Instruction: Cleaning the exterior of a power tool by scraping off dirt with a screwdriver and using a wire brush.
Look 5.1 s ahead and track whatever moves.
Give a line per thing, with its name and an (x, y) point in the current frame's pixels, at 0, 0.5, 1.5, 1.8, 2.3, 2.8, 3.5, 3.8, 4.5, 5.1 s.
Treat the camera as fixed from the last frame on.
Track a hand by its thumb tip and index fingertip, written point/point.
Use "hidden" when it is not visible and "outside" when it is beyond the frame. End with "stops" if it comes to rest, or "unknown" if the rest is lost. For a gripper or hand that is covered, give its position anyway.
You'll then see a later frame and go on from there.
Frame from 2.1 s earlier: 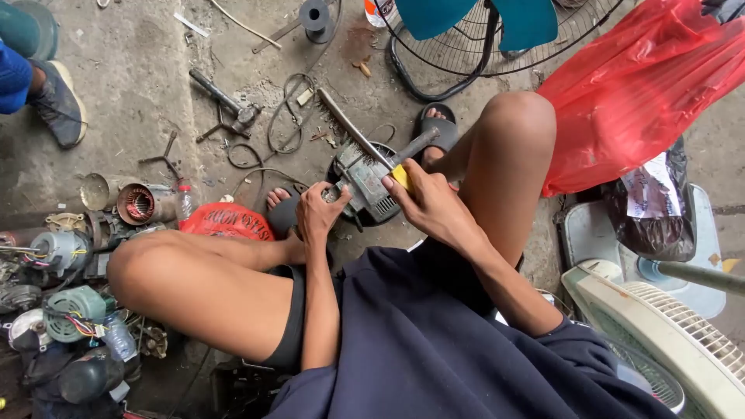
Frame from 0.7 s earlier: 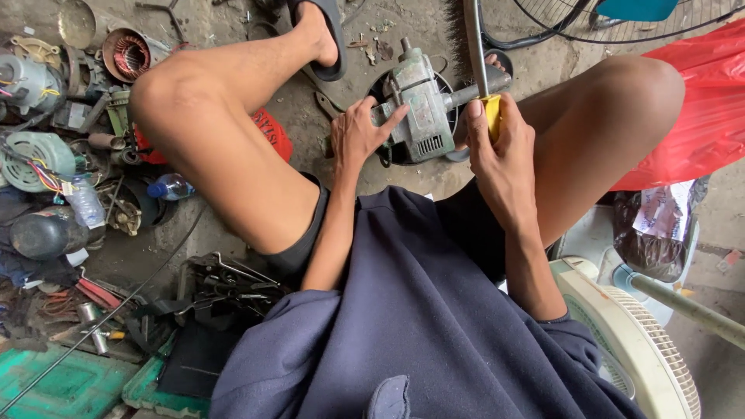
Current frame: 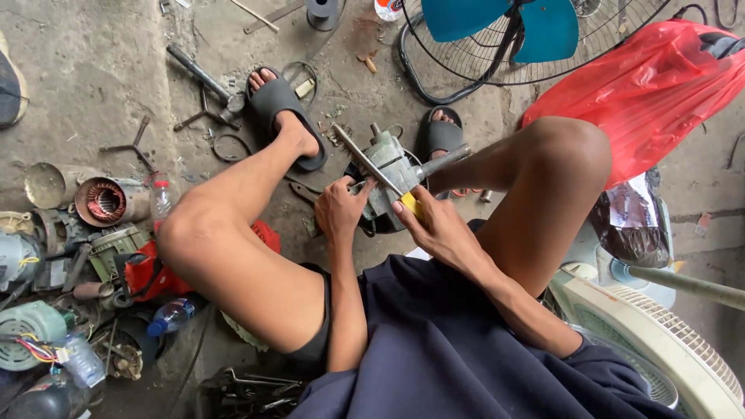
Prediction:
gray-green electric drill: (390, 172) (393, 170) (393, 169) (396, 172) (396, 170) (401, 169) (405, 171) (404, 174) (400, 171) (402, 167)
yellow-handled wire brush: (385, 180) (384, 175) (396, 179) (403, 190) (404, 194) (404, 195) (409, 206) (421, 221) (398, 202) (395, 198)
left hand: (373, 180)/(354, 189) (374, 178)/(355, 187) (371, 176)/(342, 186) (373, 182)/(337, 193) (369, 184)/(350, 206) (380, 197)/(356, 207) (379, 218)/(359, 194) (377, 215)/(342, 195) stops
right hand: (398, 210)/(407, 208) (395, 202)/(403, 204) (410, 203)/(414, 207) (417, 211)/(424, 215) (418, 214)/(427, 217) (414, 215)/(423, 219) (424, 224)/(427, 239) (441, 240)/(446, 258) (410, 217)/(421, 234) (407, 214)/(416, 230)

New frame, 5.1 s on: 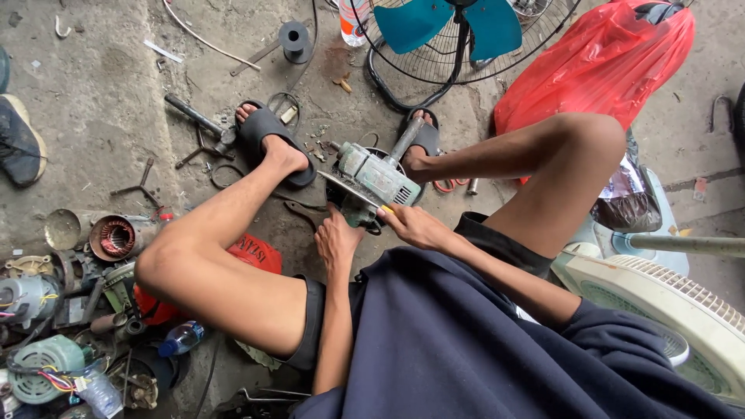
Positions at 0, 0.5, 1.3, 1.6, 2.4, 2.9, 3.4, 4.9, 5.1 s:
gray-green electric drill: (375, 177) (374, 179) (375, 190) (377, 190) (376, 191) (377, 192) (373, 194) (374, 188) (372, 188)
yellow-handled wire brush: (367, 200) (364, 200) (369, 208) (369, 208) (367, 203) (375, 201) (370, 204) (386, 214) (371, 208)
left hand: (357, 226)/(327, 211) (357, 226)/(327, 211) (358, 236)/(329, 218) (359, 237)/(331, 218) (359, 238)/(327, 216) (359, 239)/(327, 217) (354, 242)/(323, 221) (357, 236)/(323, 228) (356, 235)/(328, 233)
right hand: (380, 212)/(393, 227) (377, 213)/(389, 227) (383, 220)/(396, 233) (383, 220)/(396, 232) (379, 214)/(389, 226) (389, 212)/(400, 228) (385, 215)/(397, 231) (401, 227)/(414, 237) (385, 222)/(397, 232)

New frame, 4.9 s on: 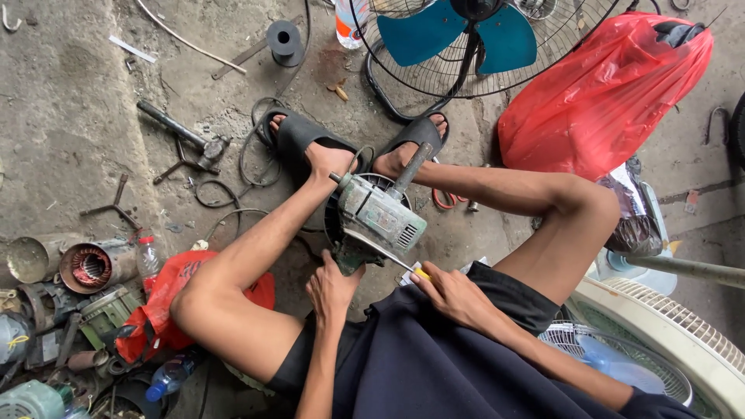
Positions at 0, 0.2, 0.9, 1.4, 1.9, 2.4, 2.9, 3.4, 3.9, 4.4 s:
yellow-handled wire brush: (397, 261) (381, 254) (386, 252) (384, 250) (376, 246) (373, 243) (375, 243) (370, 241) (368, 242) (365, 235)
left hand: (362, 268)/(327, 255) (362, 266)/(332, 261) (367, 267)/(327, 260) (361, 266)/(330, 265) (353, 270)/(324, 262) (358, 271)/(328, 267) (354, 271)/(328, 266) (354, 270)/(333, 270) (357, 270)/(332, 267) (359, 270)/(333, 264)
right hand: (413, 278)/(426, 287) (396, 272)/(408, 279) (402, 272)/(414, 282) (400, 268)/(414, 279) (393, 263)/(405, 271) (388, 261)/(402, 272) (390, 262)/(403, 272) (386, 259)/(400, 269) (384, 259)/(395, 269) (379, 252)/(391, 265)

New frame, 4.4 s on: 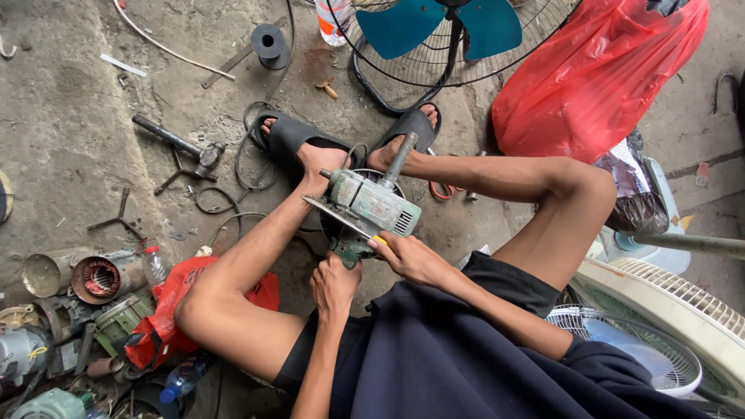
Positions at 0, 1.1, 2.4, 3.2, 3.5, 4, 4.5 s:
yellow-handled wire brush: (356, 228) (359, 234) (401, 257) (349, 232) (388, 249) (386, 248) (381, 245)
right hand: (370, 244)/(384, 256) (374, 250)/(388, 262) (420, 273)/(435, 284) (363, 251)/(377, 258) (405, 266)/(419, 276) (402, 266)/(417, 275) (398, 263)/(412, 272)

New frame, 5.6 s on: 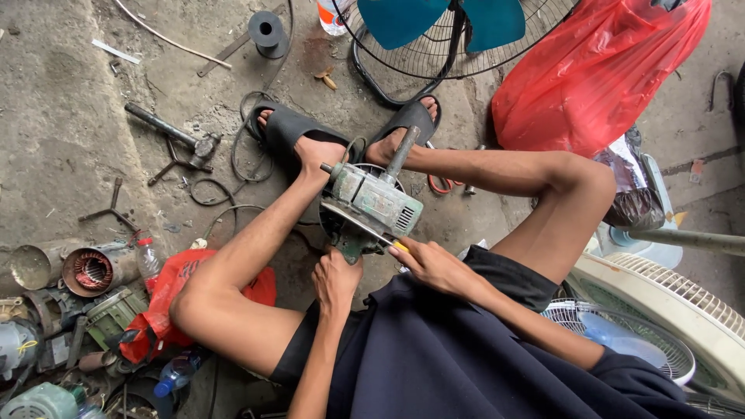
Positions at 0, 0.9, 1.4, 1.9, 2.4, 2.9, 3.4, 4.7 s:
yellow-handled wire brush: (377, 235) (354, 222) (370, 232) (374, 234) (385, 239) (387, 244) (397, 244) (370, 231)
right hand: (393, 251)/(406, 263) (368, 238)/(381, 249) (384, 249)/(397, 263) (388, 252)/(400, 263) (401, 258)/(411, 269) (399, 263)/(411, 276) (413, 263)/(426, 274) (387, 249)/(399, 258)

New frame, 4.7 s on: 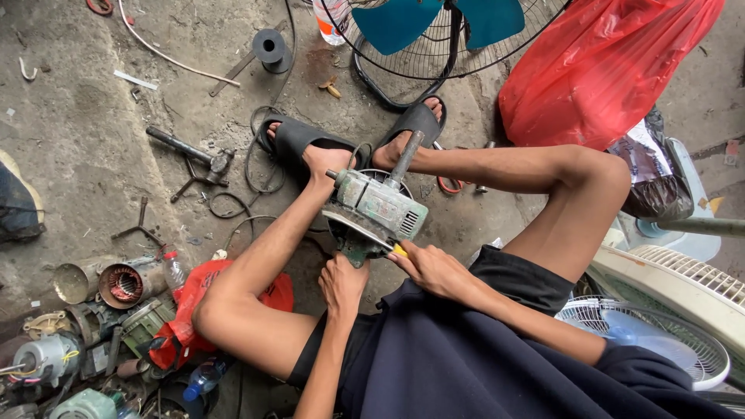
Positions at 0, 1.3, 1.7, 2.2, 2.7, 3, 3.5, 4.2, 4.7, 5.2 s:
yellow-handled wire brush: (377, 239) (363, 236) (370, 238) (387, 247) (396, 250) (370, 235) (360, 232) (387, 244) (371, 235) (348, 229)
left hand: (363, 261)/(342, 265) (365, 264)/(345, 266) (366, 265)/(347, 267) (366, 267)/(346, 268) (365, 265)/(345, 268) (362, 265)/(345, 270) (364, 264)/(347, 270) (371, 263)/(350, 269) (386, 261)/(349, 276) (382, 259)/(349, 270)
right hand: (394, 256)/(407, 265) (380, 254)/(393, 260) (387, 256)/(399, 262) (405, 266)/(416, 272) (413, 268)/(427, 276) (385, 251)/(400, 260) (375, 250)/(388, 257) (401, 262)/(417, 272) (384, 251)/(400, 262) (359, 244)/(375, 257)

